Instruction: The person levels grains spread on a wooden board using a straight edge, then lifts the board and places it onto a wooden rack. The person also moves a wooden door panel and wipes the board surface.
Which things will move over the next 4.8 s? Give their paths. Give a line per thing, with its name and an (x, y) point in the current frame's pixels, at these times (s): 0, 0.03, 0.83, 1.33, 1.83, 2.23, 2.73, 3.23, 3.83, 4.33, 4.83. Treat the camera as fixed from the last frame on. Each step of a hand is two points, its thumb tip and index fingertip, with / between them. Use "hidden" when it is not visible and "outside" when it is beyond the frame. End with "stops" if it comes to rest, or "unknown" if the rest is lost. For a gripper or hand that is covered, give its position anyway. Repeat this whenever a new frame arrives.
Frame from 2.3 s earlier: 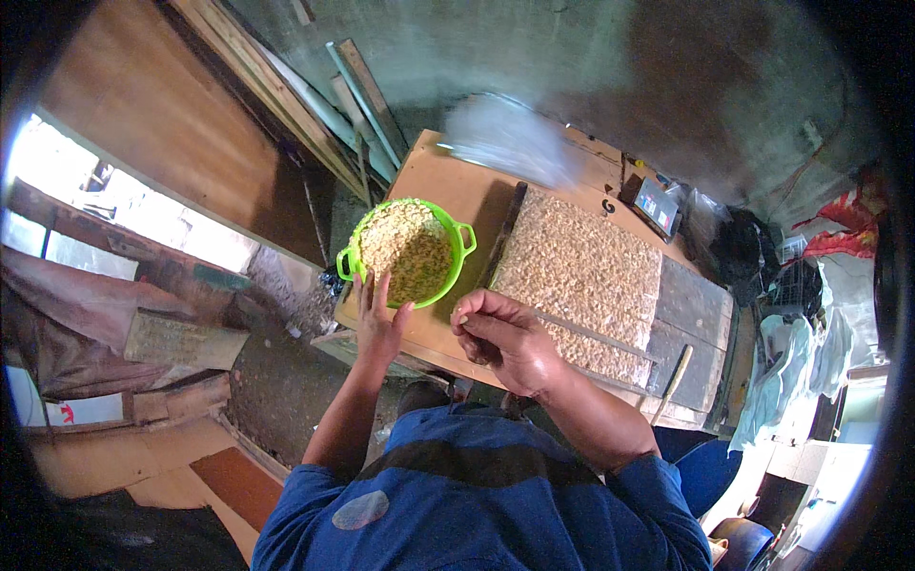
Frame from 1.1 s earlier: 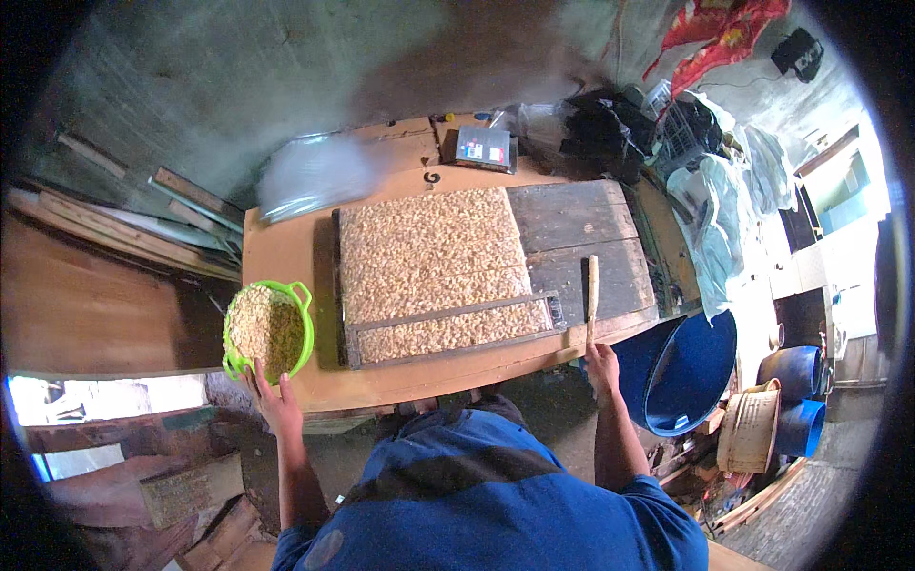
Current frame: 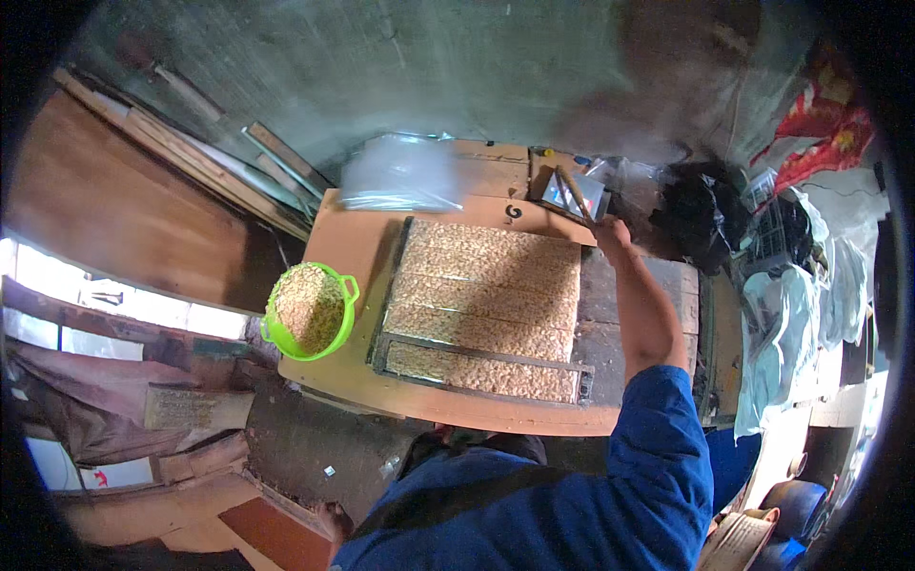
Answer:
rectangular wooden mold frame: (482, 374) (482, 374) (482, 374) (476, 370) (477, 370) (475, 394) (472, 411) (469, 402) stops
left hand: (333, 498)/(333, 499) (338, 504)/(338, 504) (354, 416)/(350, 411) (380, 369)/(371, 347) (381, 366)/(373, 346) (370, 392)/(363, 366) (379, 408)/(370, 383) (378, 399)/(371, 376) (378, 388)/(366, 365) (397, 356)/(387, 355) (389, 349)/(383, 352)
right hand: (586, 222)/(593, 232) (586, 221)/(594, 232) (633, 373)/(632, 376) (589, 395)/(592, 385) (589, 398)/(592, 388) (599, 424)/(605, 409) (586, 438)/(590, 426) (579, 427)/(584, 415) (569, 420)/(583, 417) stops

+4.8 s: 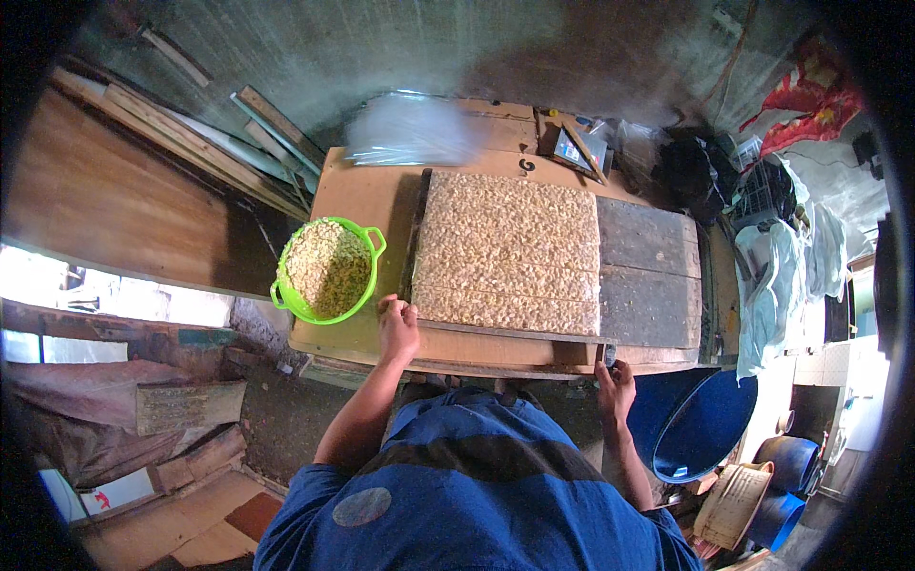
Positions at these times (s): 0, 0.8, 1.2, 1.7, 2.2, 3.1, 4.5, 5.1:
rectangular wooden mold frame: (508, 351) (501, 362) (537, 371) (626, 292) (605, 275) (630, 204) (508, 131) (509, 139)
left hand: (414, 306)/(408, 311) (414, 350)/(400, 345) (460, 335)/(449, 324) (441, 348)/(431, 328) (393, 390)/(391, 386) (383, 432)/(385, 434) (367, 461)/(368, 463) (362, 421)/(362, 422)
right hand: (601, 364)/(610, 364) (597, 379)/(609, 374) (575, 382)/(588, 355) (645, 315)/(650, 319) (620, 281)/(627, 283) (653, 208)/(657, 207) (536, 134)/(538, 110) (639, 275)/(642, 268)

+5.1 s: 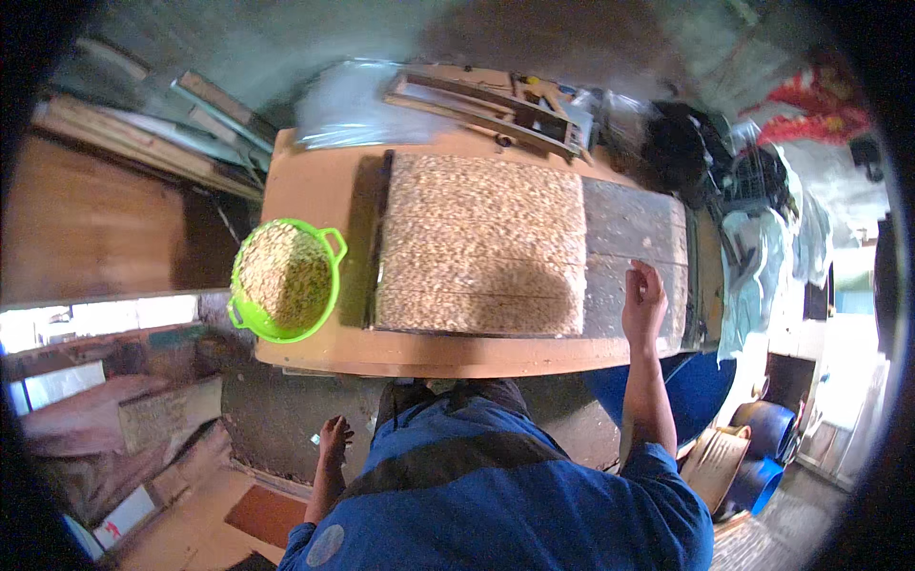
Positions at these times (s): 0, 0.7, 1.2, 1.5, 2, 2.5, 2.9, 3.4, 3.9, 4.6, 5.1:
left hand: (341, 417)/(341, 416) (357, 407)/(358, 400) (365, 422)/(363, 415) (368, 417)/(367, 409) (378, 427)/(374, 417) (378, 433)/(374, 424) (379, 448)/(376, 439) (384, 445)/(379, 437) (372, 396)/(369, 389) (358, 376)/(361, 375) (346, 376)/(347, 369)
right hand: (629, 272)/(633, 263) (608, 309)/(613, 297) (615, 288)/(615, 285) (645, 303)/(645, 297) (628, 302)/(630, 303) (643, 257)/(643, 258) (619, 213)/(618, 214) (618, 217)/(611, 223) (676, 335)/(672, 336) (533, 462)/(532, 466) (475, 476)/(471, 476)

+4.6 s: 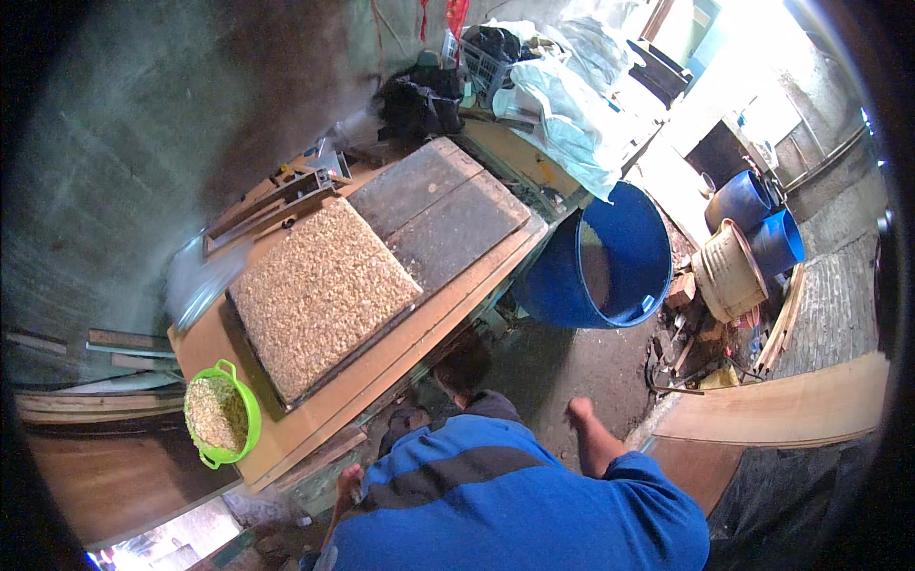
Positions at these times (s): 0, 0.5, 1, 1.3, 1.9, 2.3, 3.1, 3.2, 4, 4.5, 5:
wooden mesh door covered in black plastic: (779, 507) (779, 507) (779, 507) (779, 507) (779, 507) (779, 507) (682, 540) (679, 543) (680, 543) (688, 529) (695, 503)
left hand: (359, 463)/(362, 461) (354, 471)/(352, 466) (368, 443)/(366, 437) (405, 435)/(402, 433) (450, 408)/(452, 398) (455, 394)/(457, 385) (463, 383)/(464, 376) (460, 383)/(460, 374) (474, 389)/(475, 382) (524, 407)/(526, 399) (584, 464)/(595, 453)
right hand: (563, 412)/(567, 416) (524, 464)/(523, 467) (499, 498)/(500, 500) (529, 509)/(526, 509) outside outside outside outside outside outside (626, 534)/(627, 545)

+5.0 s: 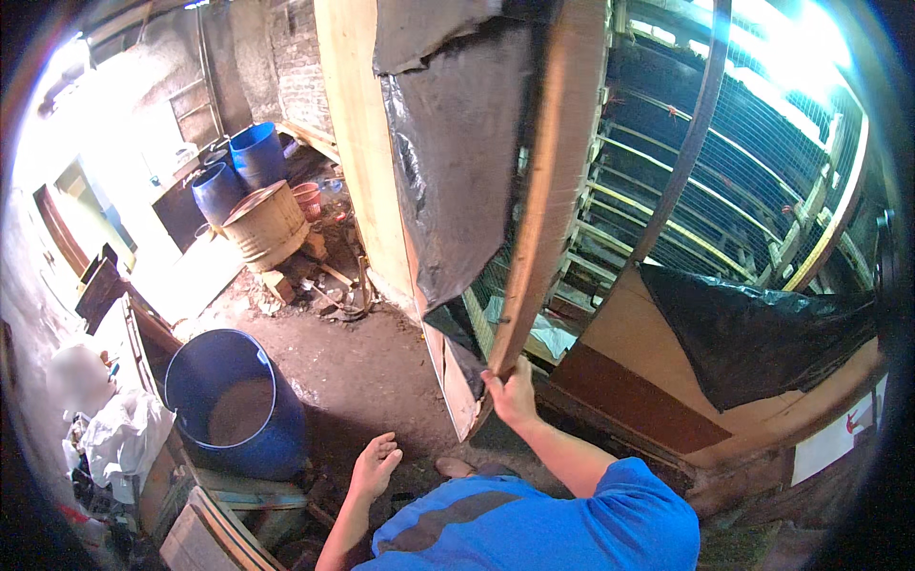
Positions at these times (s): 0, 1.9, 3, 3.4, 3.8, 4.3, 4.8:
wooden mesh door covered in black plastic: (465, 250) (291, 257) (284, 234) (303, 221) stops
wooden mesh door with brown-patched plywood panel: (729, 314) (707, 308) (718, 386) (708, 426) (731, 451) (768, 466) (775, 475)
left hand: (399, 453)/(390, 435) (250, 367)/(230, 364) (235, 358)/(212, 352) (280, 426)/(259, 416) (333, 470)/(318, 457) (357, 470)/(343, 459) (358, 493)/(344, 485)
right hand: (485, 374)/(504, 359) (637, 266)/(651, 258) (555, 403)/(569, 376) (571, 431)/(578, 422) (574, 495)/(582, 492) (668, 506)/(695, 488) (725, 526)/(753, 535)

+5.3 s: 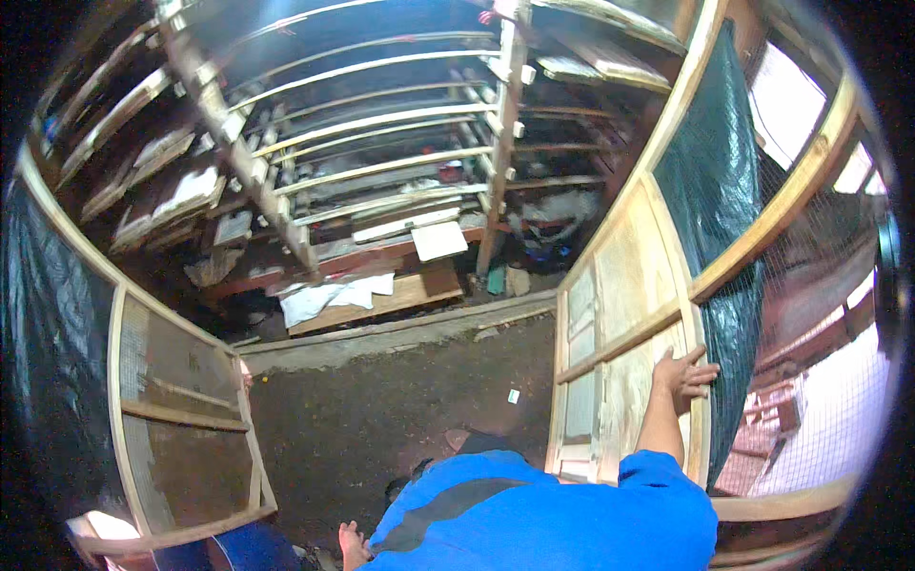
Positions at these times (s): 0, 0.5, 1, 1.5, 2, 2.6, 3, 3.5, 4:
left hand: (351, 521)/(339, 518) (348, 491)/(335, 486) (347, 485)/(332, 480) (334, 478)/(322, 472) (346, 508)/(331, 504) (419, 569)/outside (402, 565)/(405, 569) outside (493, 562)/(509, 556)
right hand: (675, 353)/(708, 348) (684, 352)/(715, 341) (673, 359)/(707, 342) (550, 474)/(557, 466) (555, 437)/(562, 436) (459, 365)/(465, 357) (441, 396)/(446, 389) (337, 433)/(335, 425) (277, 493)/(277, 488)

